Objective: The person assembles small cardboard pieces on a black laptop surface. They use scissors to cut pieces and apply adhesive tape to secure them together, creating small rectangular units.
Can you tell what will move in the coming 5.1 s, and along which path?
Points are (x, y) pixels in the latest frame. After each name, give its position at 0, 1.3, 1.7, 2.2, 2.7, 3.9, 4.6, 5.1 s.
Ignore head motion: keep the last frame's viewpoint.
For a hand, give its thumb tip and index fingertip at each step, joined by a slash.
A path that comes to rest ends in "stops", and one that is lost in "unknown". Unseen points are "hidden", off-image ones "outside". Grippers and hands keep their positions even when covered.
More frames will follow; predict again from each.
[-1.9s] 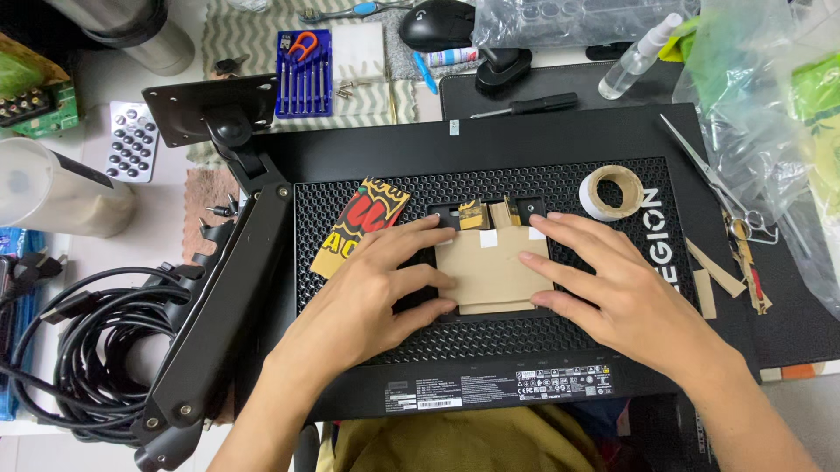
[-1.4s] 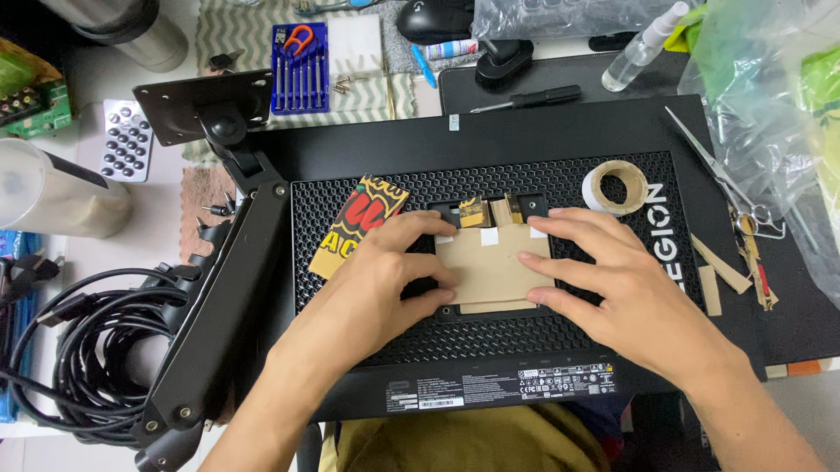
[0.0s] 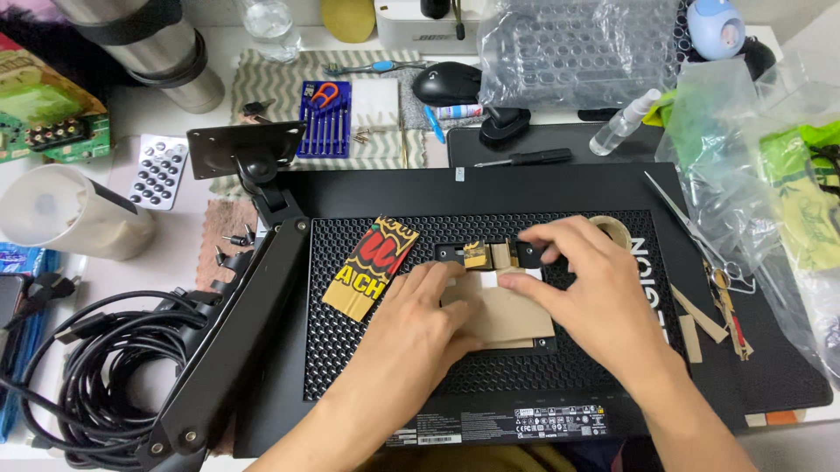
red and yellow printed cardboard strip: (370, 267) (430, 237) (486, 218) (495, 220) (485, 242) (466, 238) (395, 166) (407, 135)
folded cardboard piece with black and yellow print: (476, 256) (468, 182) (470, 182) (471, 181) (473, 180) hidden (472, 184) (482, 183)
small folded brown cardboard piece: (504, 256) (482, 197) (484, 198) (488, 199) (492, 201) (492, 201) (486, 201) hidden
left hand: (478, 342)/(460, 325) (415, 246)/(403, 227) (466, 234)/(457, 192) (471, 207)/(453, 138) (450, 238)/(446, 212) (462, 253)/(459, 211) (379, 165)/(375, 140) (395, 138)/(387, 118)
right hand: (505, 281)/(522, 240) (484, 184)/(495, 167) (499, 230)/(499, 195) (496, 203)/(463, 176) (506, 239)/(498, 198) (534, 267)/(527, 212) (483, 213)/(457, 161) (480, 198)/(474, 187)

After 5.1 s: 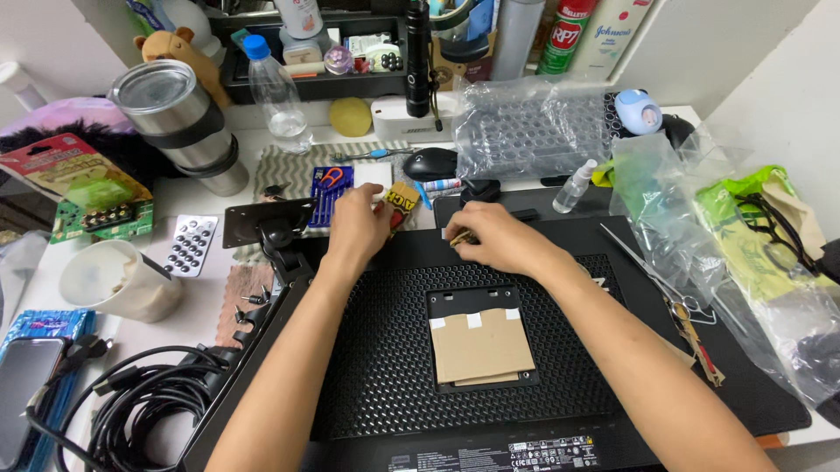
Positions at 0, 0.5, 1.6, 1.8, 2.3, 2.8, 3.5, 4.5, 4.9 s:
red and yellow printed cardboard strip: (398, 205) (411, 211) (400, 181) (433, 189) (755, 318) (750, 317) (724, 317) stops
folded cardboard piece with black and yellow print: (459, 237) (485, 285) (387, 301) (401, 296) (473, 302) (537, 323) (561, 329) stops
small folded brown cardboard piece: hidden hidden (381, 285) (396, 285) (477, 298) (541, 312) (528, 337) (497, 363) (476, 303)
left hand: (388, 208)/(382, 193) (489, 302)/(490, 268) (387, 296)/(375, 279) (401, 292)/(388, 285) (470, 307)/(476, 289) (548, 330)/(536, 292) (529, 355)/(528, 329) (496, 366)/(498, 358) (465, 355)/(460, 340)
right hand: (459, 250)/(454, 242) (498, 298)/(485, 276) (403, 195)/(408, 202) (454, 193)/(451, 197) (768, 320)/(776, 313) (757, 352)/(785, 330) (564, 340)/(563, 308) (513, 359)/(504, 361) (481, 301)/(475, 277)

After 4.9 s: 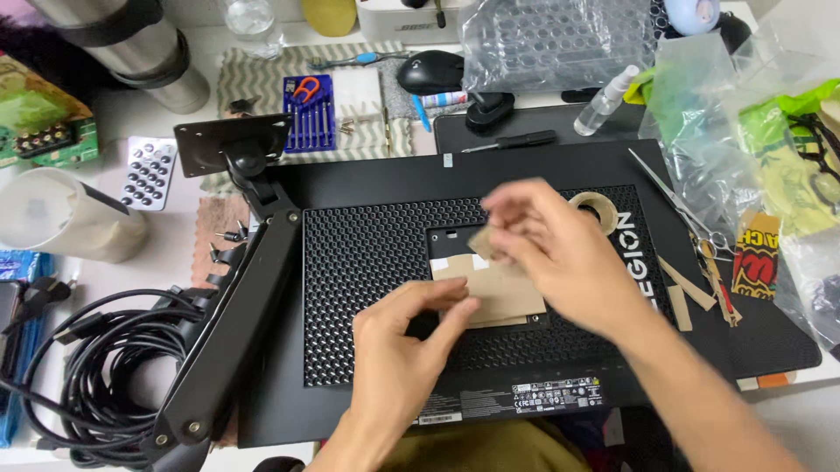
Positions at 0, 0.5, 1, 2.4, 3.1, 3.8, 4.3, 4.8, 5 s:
small folded brown cardboard piece: (487, 243) (450, 242) stops
brown cardboard piece with yellow and red underside: (680, 308) (680, 308) (680, 308) (675, 305) (489, 230) (502, 240) (502, 273) (513, 267) (518, 265)
left hand: (473, 304)/(468, 286) (469, 319)/(453, 273) (468, 307)/(461, 254) (471, 292)/(473, 261) (472, 300)/(459, 264) (504, 270)/(502, 219) (502, 282)/(502, 233) (510, 280)/(523, 259) (506, 274)/(511, 258)
right hand: (493, 240)/(486, 212) (452, 232)/(446, 232) (510, 219)/(502, 215) (674, 323)/(687, 316) (497, 221)/(489, 217) (508, 262)/(493, 239) (505, 292)/(501, 278) (525, 277)/(530, 255) (522, 289)/(532, 254)

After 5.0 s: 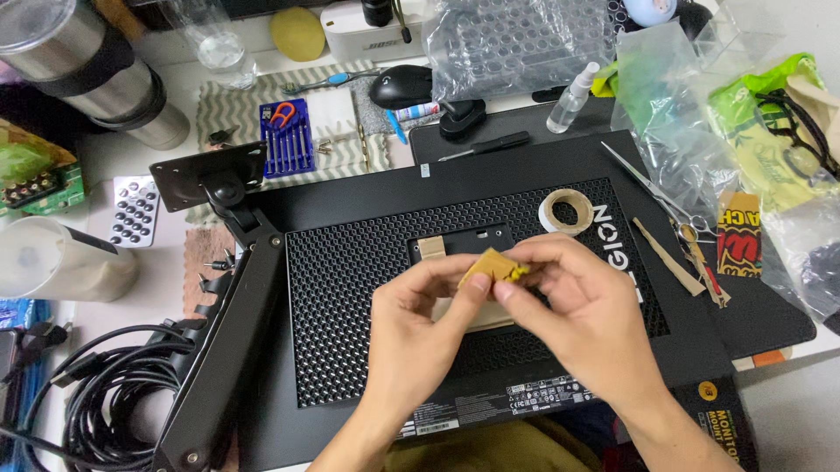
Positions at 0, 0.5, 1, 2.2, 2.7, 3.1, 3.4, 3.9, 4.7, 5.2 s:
brown cardboard piece with yellow and red underside: (495, 270) (488, 272) (496, 304) (480, 299) (484, 240) (481, 239) (479, 240) (476, 241) (502, 224) (477, 282)
left hand: (484, 280)/(488, 263) (487, 288)/(471, 272) (469, 287)/(493, 297) (485, 316)/(487, 297) (476, 304)/(447, 261) (469, 298)/(451, 257) (468, 299)/(450, 258) (469, 299)/(451, 259) (462, 303)/(451, 267) (479, 302)/(485, 281)
right hand: (502, 293)/(509, 258) (500, 288)/(510, 271) (514, 303)/(499, 290) (493, 317)/(482, 300) (487, 233)/(480, 233) (483, 235)/(481, 226) (481, 237)/(481, 237) (506, 261)/(473, 236) (510, 231)/(499, 216) (497, 312)/(498, 296)

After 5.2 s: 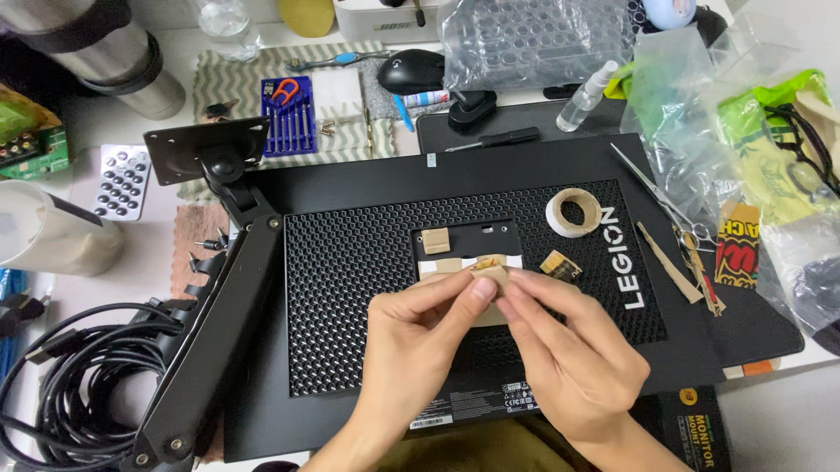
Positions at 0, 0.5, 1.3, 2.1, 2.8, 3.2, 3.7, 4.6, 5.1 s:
folded cardboard piece with black and yellow print: (560, 267) (560, 267) (560, 267) (560, 267) (569, 254) (549, 296) (542, 306) (549, 298) (560, 312)
brown cardboard piece with yellow and red underside: (490, 271) (491, 281) (484, 292) (487, 318) (383, 270) (391, 271) stops
left hand: (489, 292)/(495, 271) (488, 301)/(485, 265) (480, 311)/(481, 287) (484, 332)/(487, 316) (391, 267)/(380, 245) (542, 307)/(547, 265) (525, 301)/(543, 289) (540, 311)/(546, 283) (547, 315)/(558, 303)
right hand: (507, 303)/(512, 286) (505, 306)/(517, 288) (493, 313)/(485, 298) (497, 321)/(492, 318) (565, 270)/(577, 265) (559, 299)/(568, 283) (561, 307)/(545, 302) (549, 309)/(548, 293) (560, 321)/(561, 314)

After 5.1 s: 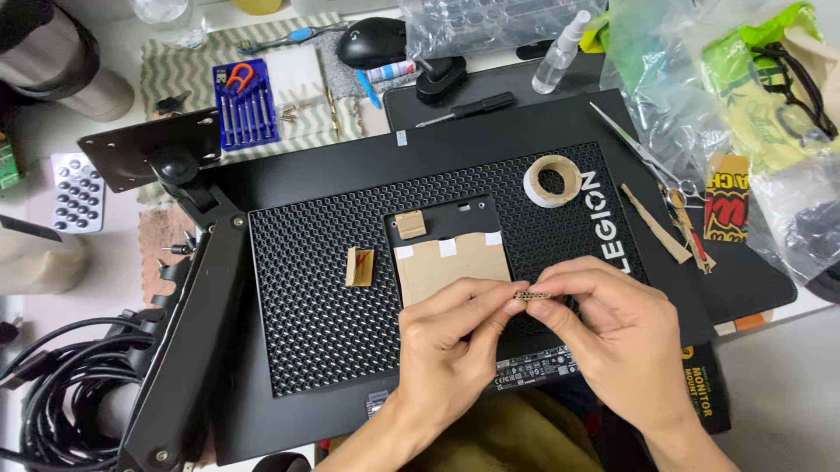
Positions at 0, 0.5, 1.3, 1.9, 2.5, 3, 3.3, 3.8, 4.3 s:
folded cardboard piece with black and yellow print: (532, 296) (546, 293) (529, 294) (516, 301) (505, 316) (501, 341) (547, 275) (446, 216) (432, 220)
left hand: (517, 302)/(527, 288) (532, 311)/(530, 282) (507, 318)/(513, 293) (501, 329)/(503, 308) (496, 332)/(497, 317) (504, 352)/(507, 344) (430, 314)/(422, 318) (353, 263)/(337, 243) (399, 263)/(388, 242)
right hand: (534, 305)/(534, 297) (550, 298)/(553, 287) (516, 319)/(523, 308) (515, 322)/(505, 308) (513, 322)/(506, 302) (521, 331)/(504, 327) (560, 271)/(538, 261) (450, 205)/(437, 199) (427, 211)/(427, 208)

